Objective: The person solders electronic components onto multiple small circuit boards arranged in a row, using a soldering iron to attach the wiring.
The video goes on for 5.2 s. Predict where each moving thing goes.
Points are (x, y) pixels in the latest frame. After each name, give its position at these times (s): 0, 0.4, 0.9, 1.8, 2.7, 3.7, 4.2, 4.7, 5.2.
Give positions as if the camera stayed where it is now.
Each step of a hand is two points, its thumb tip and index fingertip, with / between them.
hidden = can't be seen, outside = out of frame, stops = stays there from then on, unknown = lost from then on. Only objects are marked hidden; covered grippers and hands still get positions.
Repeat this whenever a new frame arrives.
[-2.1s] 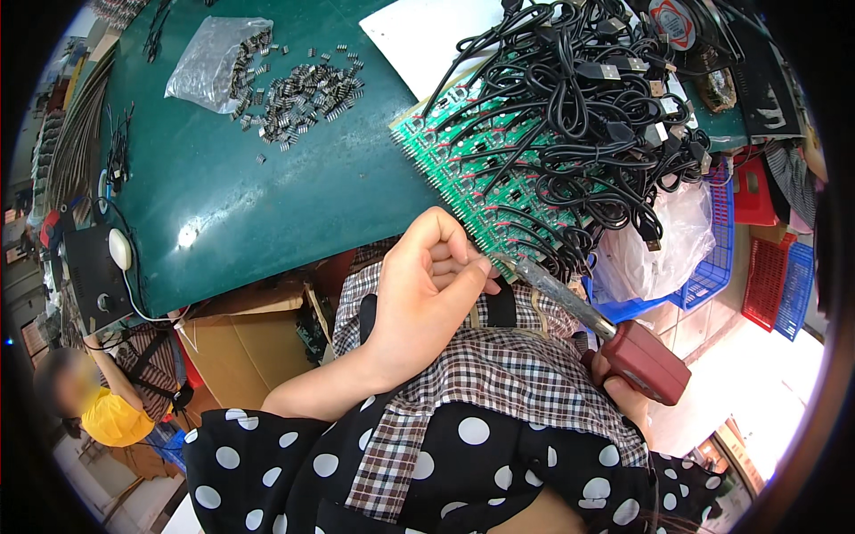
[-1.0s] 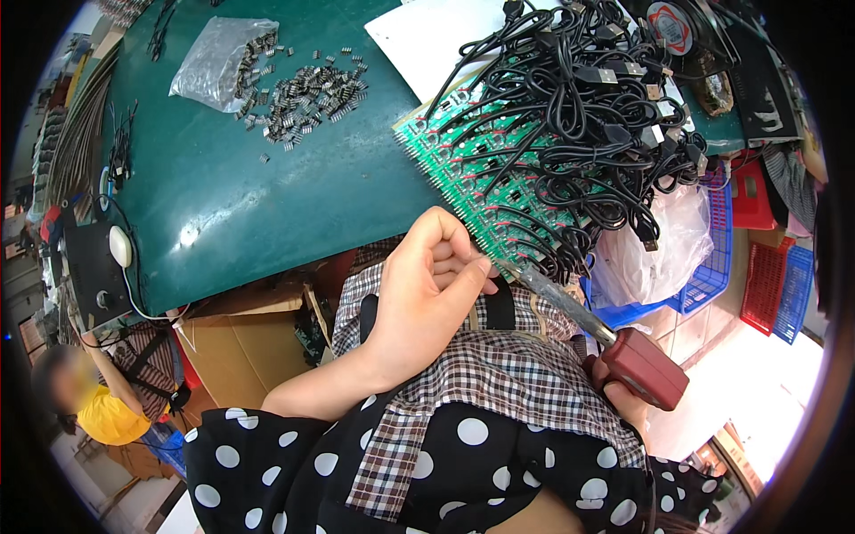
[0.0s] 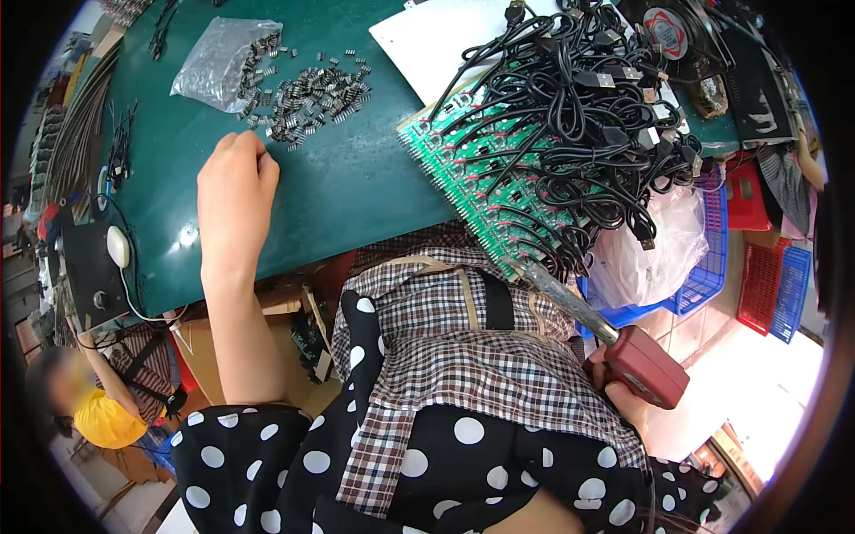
red soldering gun: (631, 352) (636, 354) (639, 351) (629, 354) (623, 358) (626, 345) (707, 355) (768, 208) (769, 93)
green circuit board panel with black USB cables: (532, 171) (532, 171) (532, 171) (532, 171) (532, 171) (532, 171) (550, 150) (547, 150) (515, 149)
small black pin connector: (329, 195) (396, 233) (486, 284) (501, 274) (501, 269) hidden hidden hidden hidden
left hand: (259, 158)/(256, 157) (248, 156)/(248, 140) (474, 283)/(450, 269) (490, 270)/(464, 262) (489, 266)/(462, 257) (456, 256)/(445, 241) (448, 204)/(387, 129) (453, 191)/(396, 117) (439, 190)/(388, 121)
right hand: (603, 390)/(599, 359) (594, 385)/(598, 356) (614, 392)/(603, 352) (598, 393)/(599, 355) (587, 394)/(607, 345) (585, 385)/(599, 343) (673, 383)/(667, 332) (743, 207)/(761, 198) (788, 161)/(731, 72)

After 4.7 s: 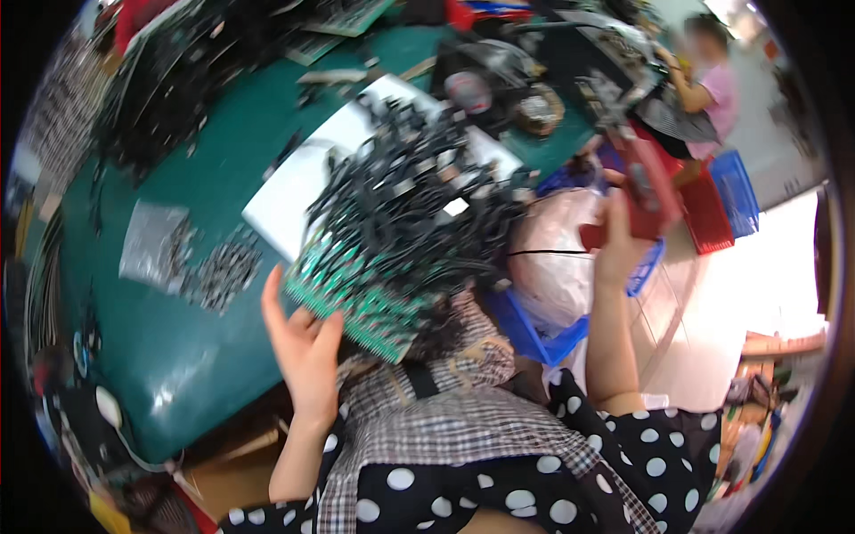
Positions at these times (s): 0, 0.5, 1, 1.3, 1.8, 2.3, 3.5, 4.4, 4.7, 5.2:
red soldering gun: (641, 174) (531, 101) (330, 138) (327, 142) (324, 155) (336, 130) (537, 156) (508, 277) (537, 330) (510, 322)
green circuit board panel with black USB cables: (394, 256) (368, 267) (358, 277) (349, 279) (351, 284) (360, 299) (380, 256) stops
small black pin connector: hidden hidden hidden hidden hidden hidden hidden (299, 320) (319, 299) (319, 291)
left hand: (339, 314)/(282, 270) (329, 316)/(279, 274) (369, 333)/(290, 279) (379, 341)/(289, 282) (381, 345)/(292, 286) (328, 335)/(330, 312) (231, 357)/(219, 343) (286, 324)/(287, 313) (305, 303)/(305, 289) (309, 298)/(290, 270)
right hand: (614, 192)/(631, 169) (570, 152)/(496, 109) (356, 141)/(322, 144) (353, 154)/(327, 152) (345, 161)/(323, 161) (369, 135)/(321, 134) (572, 185)/(513, 174) (506, 354)/(479, 297) (506, 392)/(484, 364) (490, 385)/(487, 330)

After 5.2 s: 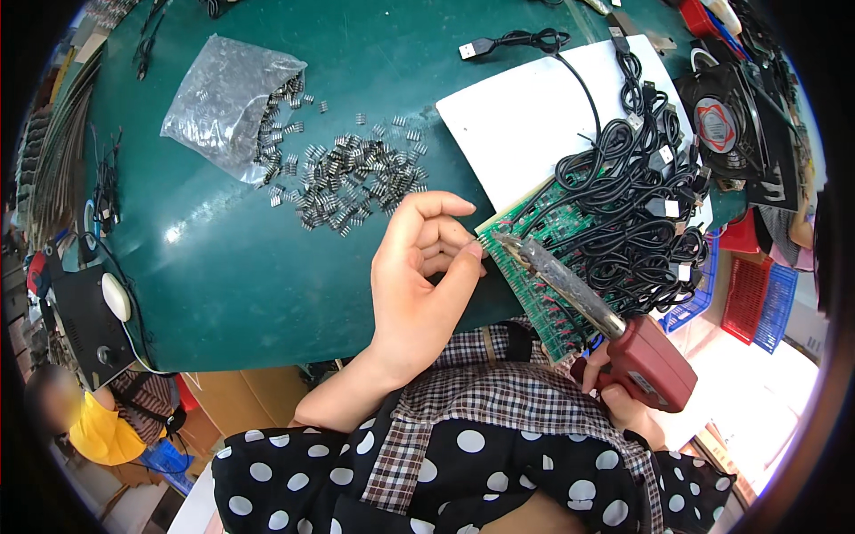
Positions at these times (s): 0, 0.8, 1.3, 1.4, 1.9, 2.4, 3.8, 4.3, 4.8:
right hand: (598, 396)/(608, 339) (594, 394)/(598, 336) (581, 393)/(583, 368) (579, 389)/(582, 367) (582, 394)/(586, 361) (585, 393)/(589, 371) (592, 390)/(600, 340) (595, 389)/(603, 333) (602, 393)/(600, 340)

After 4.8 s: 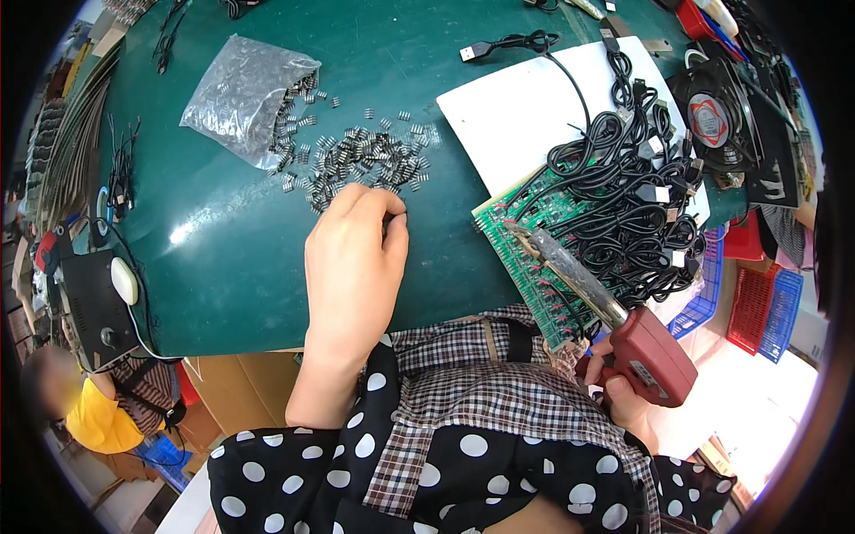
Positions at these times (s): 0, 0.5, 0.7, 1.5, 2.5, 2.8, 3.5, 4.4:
red soldering gun: (637, 338) (639, 338) (640, 338) (634, 346) (627, 349) (628, 352) (631, 351) (636, 346)
small black pin connector: (402, 212) (435, 235) (481, 256) (487, 241) (487, 241) (486, 242) (489, 239) hidden
left hand: (391, 221)/(388, 209) (420, 243)/(425, 226) (470, 261)/(474, 244) (478, 246)/(458, 214) (478, 243)/(458, 223) (480, 245)/(457, 224) (411, 204)/(409, 182) (403, 214)/(402, 208)
right hand: (604, 388)/(602, 337) (609, 387)/(608, 333) (614, 386)/(610, 331) (597, 396)/(603, 334) (590, 396)/(594, 338) (588, 395)/(601, 341) (585, 396)/(594, 351) (598, 393)/(611, 334)

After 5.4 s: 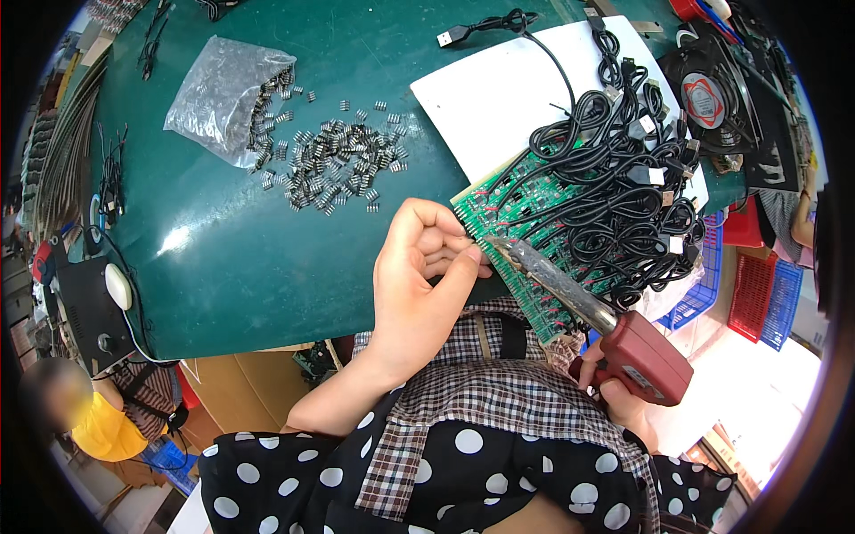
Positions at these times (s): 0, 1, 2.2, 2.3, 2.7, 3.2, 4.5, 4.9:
red soldering gun: (629, 342) (624, 345) (627, 352) (626, 347) (628, 349) (624, 352) stops
small black pin connector: hidden hidden (373, 197) (375, 199) (428, 237) (484, 265) (485, 255) (482, 257)
right hand: (593, 394)/(598, 334) (584, 391)/(587, 353) (580, 382)/(596, 339) (581, 386)/(594, 338) (586, 387)/(596, 338) (583, 392)/(593, 345) (580, 385)/(595, 345) (581, 388)/(582, 373)

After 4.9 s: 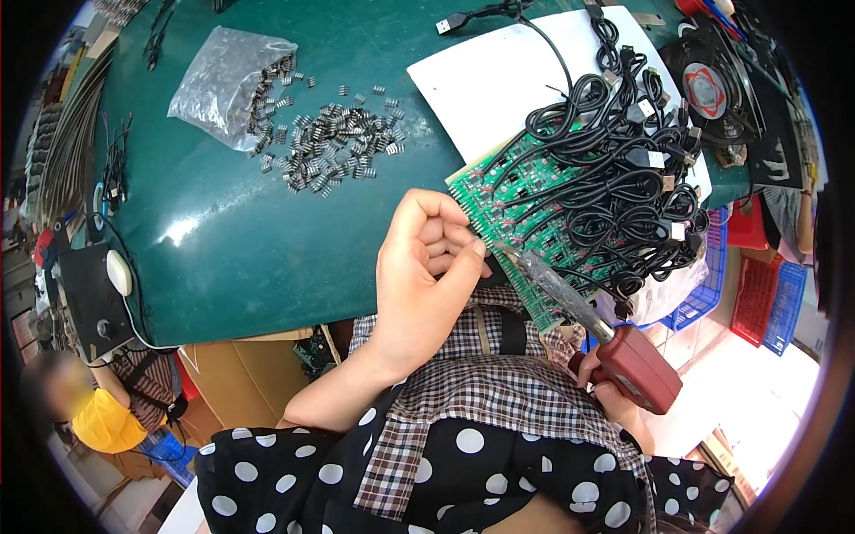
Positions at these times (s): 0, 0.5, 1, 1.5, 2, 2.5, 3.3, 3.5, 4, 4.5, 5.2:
small black pin connector: hidden (336, 184) (364, 219) (438, 248) (495, 260) (496, 256) (497, 257) hidden hidden hidden hidden
small black pin connector: hidden hidden (359, 203) (359, 203) (359, 203) (359, 203) (359, 203) (359, 203) (378, 202) (502, 278) (502, 274)
left hand: (476, 243)/(461, 219) (329, 198)/(321, 180) (355, 230)/(346, 217) (427, 254)/(431, 236) (486, 258)/(468, 236) (487, 261)/(466, 240) (479, 255)/(459, 229) (377, 215)/(360, 192) (371, 211)/(371, 200) (494, 273)/(482, 247) (492, 267)/(474, 243)
right hand: (583, 387)/(585, 371) (596, 391)/(595, 355) (603, 393)/(599, 351) (589, 385)/(595, 365) (586, 395)/(589, 376) (582, 396)/(586, 372) (586, 398)/(589, 378) (584, 399)/(589, 374) (592, 392)/(592, 368) (593, 399)/(595, 374) (584, 402)/(588, 370)

